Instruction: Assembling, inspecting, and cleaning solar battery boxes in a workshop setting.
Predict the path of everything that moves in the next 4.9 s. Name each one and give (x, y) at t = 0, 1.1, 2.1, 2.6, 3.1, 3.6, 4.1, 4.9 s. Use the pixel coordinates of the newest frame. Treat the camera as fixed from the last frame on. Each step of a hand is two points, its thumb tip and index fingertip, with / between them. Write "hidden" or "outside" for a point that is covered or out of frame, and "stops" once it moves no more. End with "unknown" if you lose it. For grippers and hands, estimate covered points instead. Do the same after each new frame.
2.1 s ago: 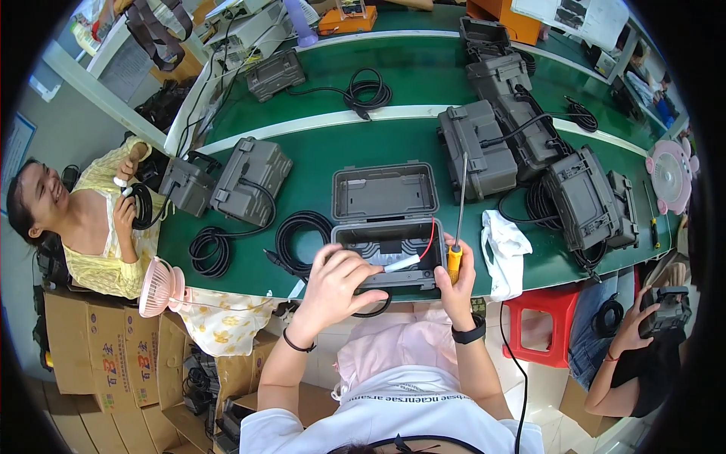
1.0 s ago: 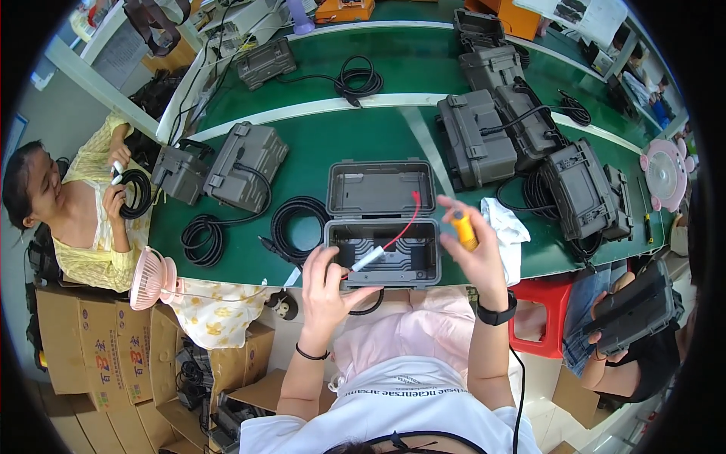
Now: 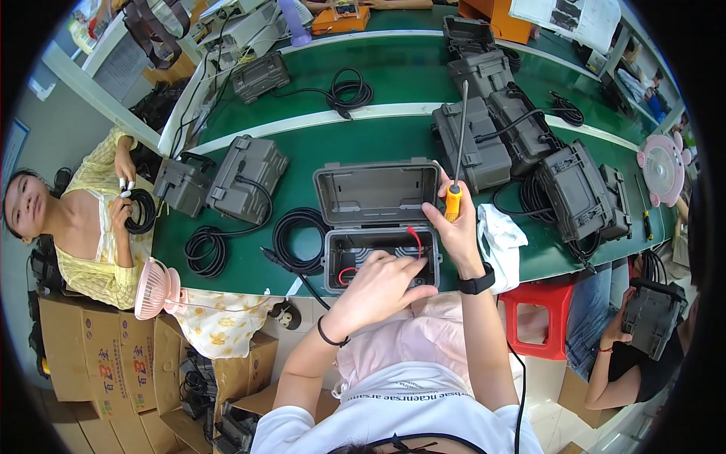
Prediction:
gray battery box with hinged lid: (381, 241) (382, 247) (385, 227) (380, 224) (383, 222) (378, 233) (377, 231) (363, 230)
long yellow-handled screwdriver: (458, 168) (486, 175) (449, 174) (447, 173) (458, 197) (448, 212) (445, 201) (397, 178)
red wire with white fuse holder: (413, 241) (389, 276) hidden hidden hidden hidden hidden hidden
left hand: (431, 290)/(420, 263) (353, 294)/(341, 273) (363, 254)/(329, 239) (360, 257)/(335, 239) (362, 273)/(344, 237) (361, 285)/(347, 264) (363, 286)/(344, 259) (347, 280)/(326, 249)
right hand: (424, 206)/(439, 195) (439, 231)/(463, 216) (436, 213)/(440, 207) (433, 210)/(438, 207) (442, 233)/(447, 226) (428, 253)/(432, 242) (427, 235)/(438, 225) (398, 219)/(413, 204)

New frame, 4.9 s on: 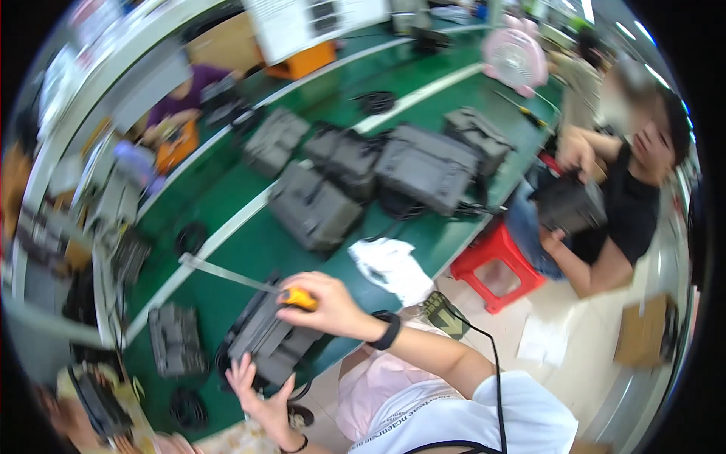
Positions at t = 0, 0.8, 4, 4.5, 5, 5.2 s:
gray battery box with hinged lid: (270, 335) (270, 322) (269, 316) stops
long yellow-handled screwdriver: (261, 285) (251, 264) (319, 294) stops
gray battery box with black handle: (569, 204) (569, 204) hidden hidden (577, 112) (581, 121)
left hand: (290, 375)/(253, 366) (270, 358)/(232, 333) (285, 335)/(253, 316) (285, 335)/(253, 316) (267, 348)/(238, 328) (260, 341)/(243, 322)
right hand: (282, 315)/(286, 296) (264, 296)/(269, 276) unknown

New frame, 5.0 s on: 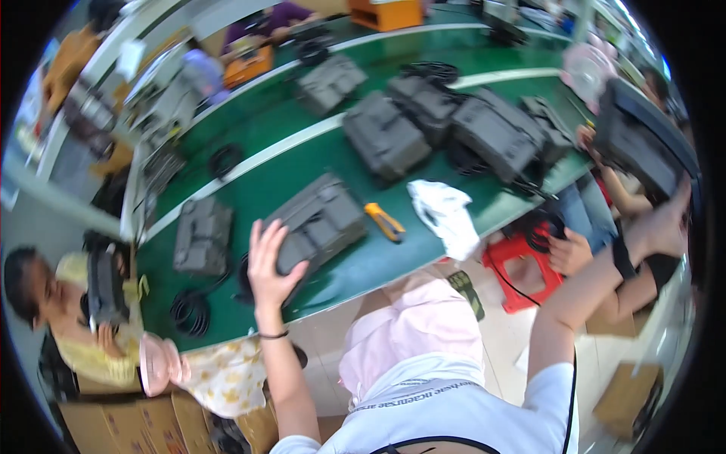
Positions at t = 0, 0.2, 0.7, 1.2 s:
gray battery box with black handle: (641, 138) (643, 146) (637, 164) (547, 157)
coiled black cable: (544, 229) (556, 229) (535, 240) (482, 253)
left hand: (307, 258)/(285, 228) (308, 242)/(294, 221) (518, 251)/(523, 199) (463, 257)/(442, 209)

